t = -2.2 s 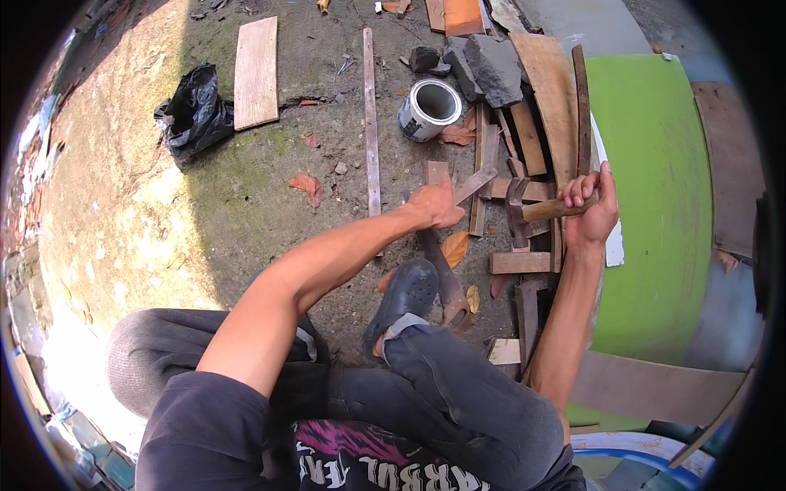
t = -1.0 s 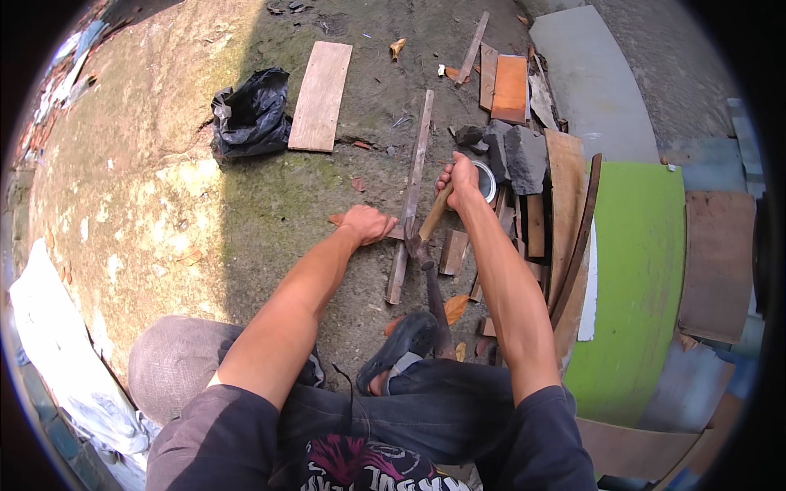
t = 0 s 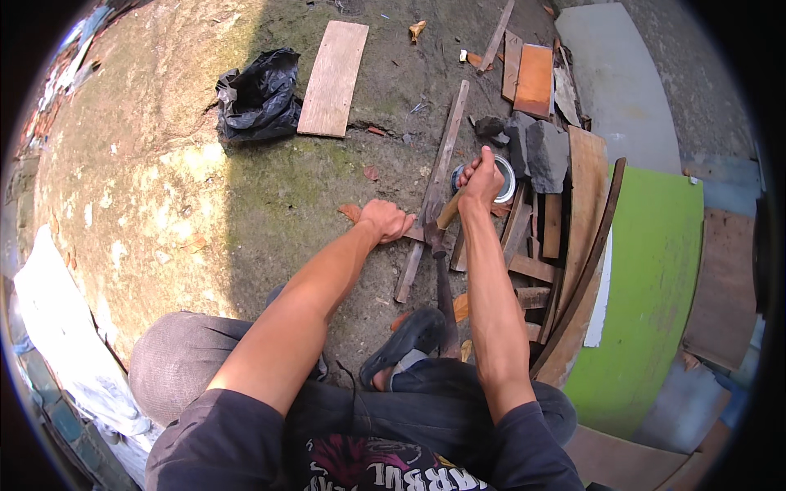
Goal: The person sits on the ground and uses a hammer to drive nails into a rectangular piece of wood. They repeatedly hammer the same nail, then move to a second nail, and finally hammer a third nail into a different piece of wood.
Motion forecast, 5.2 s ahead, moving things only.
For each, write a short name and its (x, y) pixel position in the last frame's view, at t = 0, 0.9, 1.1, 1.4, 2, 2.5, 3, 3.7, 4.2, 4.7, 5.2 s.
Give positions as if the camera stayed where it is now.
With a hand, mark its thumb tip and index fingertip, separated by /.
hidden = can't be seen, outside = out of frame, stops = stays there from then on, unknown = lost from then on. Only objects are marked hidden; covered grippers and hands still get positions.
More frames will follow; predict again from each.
claw hammer with wooden handle: (447, 214) (439, 220) (446, 218) (447, 216) (445, 217) (447, 215) (447, 209) (444, 205) (448, 211) (440, 209) (403, 207)
short wooden slat: (413, 232) (408, 234) (414, 235) (414, 239) (415, 239) (414, 239) (412, 235) (410, 225) (415, 227) (410, 227) (379, 223)
long narrow wooden strip: (435, 190) (435, 190) (435, 190) (435, 190) (435, 190) (435, 190) (435, 190) (435, 190) (435, 190) (435, 190) (379, 170)
left hand: (414, 218)/(391, 228) (410, 220)/(389, 229) (412, 220)/(390, 228) (413, 220)/(390, 229) (411, 221)/(383, 225) (410, 218)/(389, 225) (411, 213)/(391, 221) (403, 215)/(394, 223) (406, 217)/(394, 226) (401, 215)/(382, 225) (360, 151)/(350, 151)
right hand: (487, 147)/(475, 166) (477, 166)/(467, 175) (481, 163)/(472, 174) (479, 158)/(472, 169) (474, 161)/(466, 173) (475, 164)/(465, 175) (473, 152)/(469, 165) (474, 146)/(467, 158) (483, 159)/(474, 170) (469, 153)/(459, 166) (407, 139)/(400, 158)

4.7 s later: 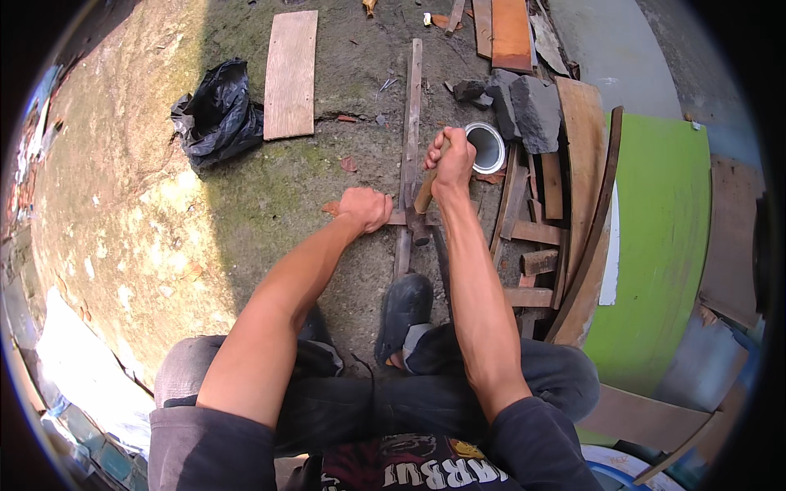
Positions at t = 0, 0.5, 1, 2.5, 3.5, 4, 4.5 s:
claw hammer with wooden handle: (425, 194) (384, 201) (388, 202) (393, 221) (574, 320) (579, 312) (577, 275)
short wooden slat: (397, 217) (366, 222) stops
long narrow wooden strip: (410, 156) (355, 162) (378, 141) (384, 157) (363, 163) stops
left hand: (389, 200)/(372, 213) (334, 144)/(324, 145) (371, 93)/(351, 91) (371, 83)/(350, 61) (415, 199)/(413, 191) (419, 204)/(417, 205) (400, 109)/(384, 105)
right hand: (447, 128)/(438, 144) (374, 127)/(371, 150) (376, 135)/(373, 156) (421, 228)/(414, 247) (675, 325)/(643, 355) (670, 308)/(643, 340) (652, 258)/(629, 293)

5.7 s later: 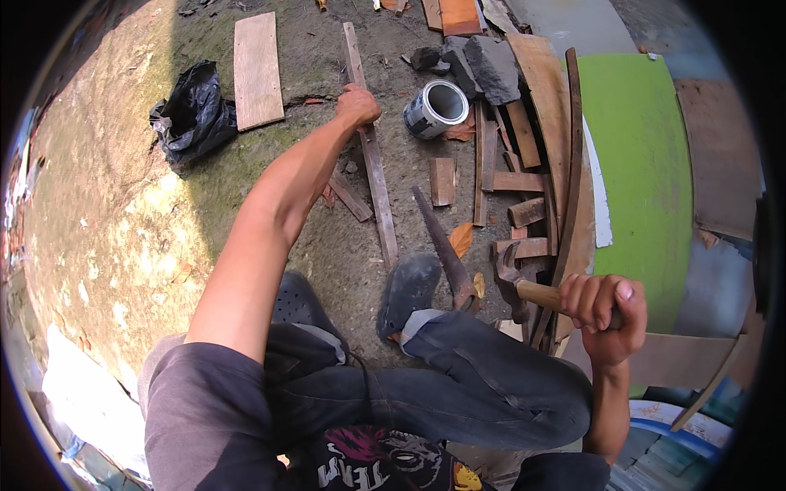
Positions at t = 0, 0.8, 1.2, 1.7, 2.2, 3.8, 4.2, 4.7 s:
claw hammer with wooden handle: (540, 295) (530, 263) (528, 213) (433, 164) (389, 158) (382, 151) (383, 158) (374, 153)
short wooden slat: (348, 193) (348, 193) (344, 184) (371, 182) (358, 189) (364, 196) (367, 191) (365, 189)
left hand: (368, 112)/(351, 98) (371, 147)/(348, 134) (327, 178)/(332, 164) (355, 196)/(349, 175) (366, 205)/(344, 192) (375, 210)/(354, 198) (376, 207)/(355, 196) (372, 204)/(353, 191)
right hand: (626, 289)/(603, 329) (585, 245)/(574, 294) (586, 152)/(585, 208) (439, 84)/(448, 116) (380, 85)/(383, 100) (365, 79)/(367, 95) (397, 92)/(395, 111) (357, 84)/(358, 101)

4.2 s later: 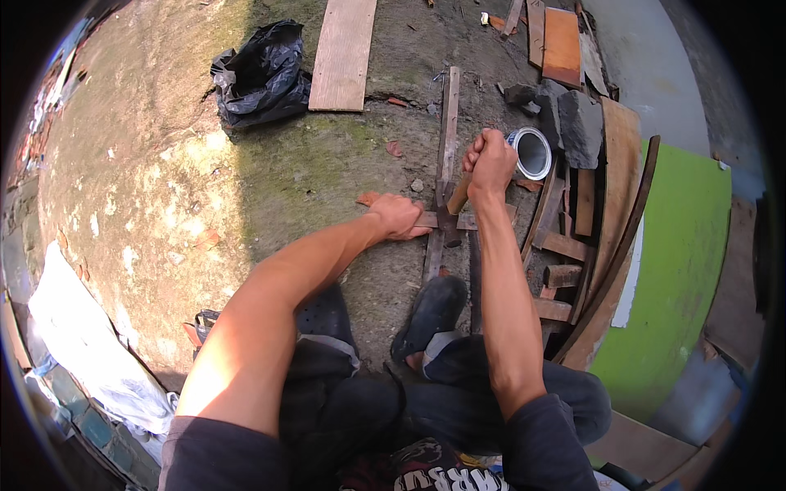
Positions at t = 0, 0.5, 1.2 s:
claw hammer with wooden handle: (459, 194) (450, 184) (454, 178)
right hand: (495, 131)/(487, 150) (455, 105)/(451, 124) (464, 104)/(463, 118)

